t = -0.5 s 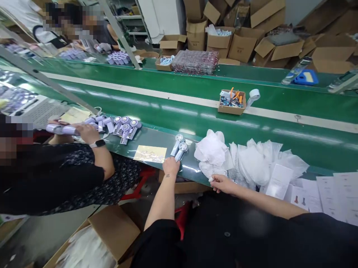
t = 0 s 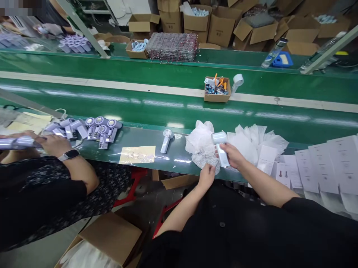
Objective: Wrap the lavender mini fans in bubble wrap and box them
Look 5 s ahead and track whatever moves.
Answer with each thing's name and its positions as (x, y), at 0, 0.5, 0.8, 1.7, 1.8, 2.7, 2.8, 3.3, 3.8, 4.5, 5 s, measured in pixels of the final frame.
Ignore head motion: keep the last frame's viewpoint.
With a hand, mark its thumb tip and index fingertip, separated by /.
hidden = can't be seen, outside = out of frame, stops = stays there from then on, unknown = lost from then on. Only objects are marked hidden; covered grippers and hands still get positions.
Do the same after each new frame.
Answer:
light blue mini fan: (222, 149) (227, 184) (225, 183) (218, 175) (213, 177) (188, 157) stops
light blue mini fan: (166, 141) (166, 141) (166, 141) (166, 141) (166, 141) (167, 138) (166, 137) (210, 166) (205, 178) (218, 199) (216, 196)
small bubble wrap pouch: (208, 159) (210, 166) (197, 173) (215, 175) (211, 178) (187, 157) stops
small bubble wrap pouch: hidden hidden hidden hidden hidden (206, 132) (208, 130) (202, 137) (197, 160) (189, 195) (176, 181)
left hand: (215, 166)/(214, 168) (210, 168)/(211, 170) (207, 182)/(209, 183) (207, 186)/(207, 192) (195, 182)/(199, 185) (168, 145)/(163, 144) (169, 141)/(165, 142) (214, 175)/(212, 171) (207, 186)/(205, 179) (182, 189)/(185, 188) (190, 188)/(193, 183)
right hand: (219, 144)/(219, 144) (227, 181)/(220, 173) (220, 180)/(220, 176) (226, 170)/(226, 172) (222, 167)/(219, 169) (205, 132)/(203, 124) (209, 129)/(207, 117) (199, 131)/(200, 131) (204, 171)/(195, 161) (208, 195)/(201, 194) (204, 196)/(200, 185)

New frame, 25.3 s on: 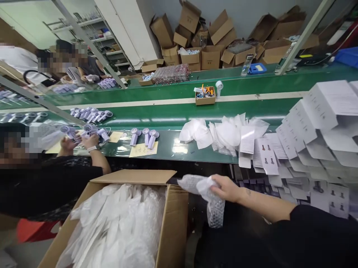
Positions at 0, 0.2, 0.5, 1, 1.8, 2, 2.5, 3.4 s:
bunch of bubble wrap pouches: (205, 194) (206, 168) (210, 127) (199, 128) stops
lavender mini fan: (153, 138) (153, 138) (153, 138) (153, 138) (210, 144) (225, 140) (211, 150) (222, 157)
small bubble wrap pouch: hidden hidden hidden hidden (197, 132) (202, 143) (193, 140) (216, 125)
right hand: (213, 188)/(210, 184) (217, 159)/(217, 157) (220, 122)/(224, 121) (216, 138)/(216, 135) (204, 125)/(205, 126) (221, 122)/(219, 125) (207, 139)/(208, 137) (227, 133)/(227, 132)

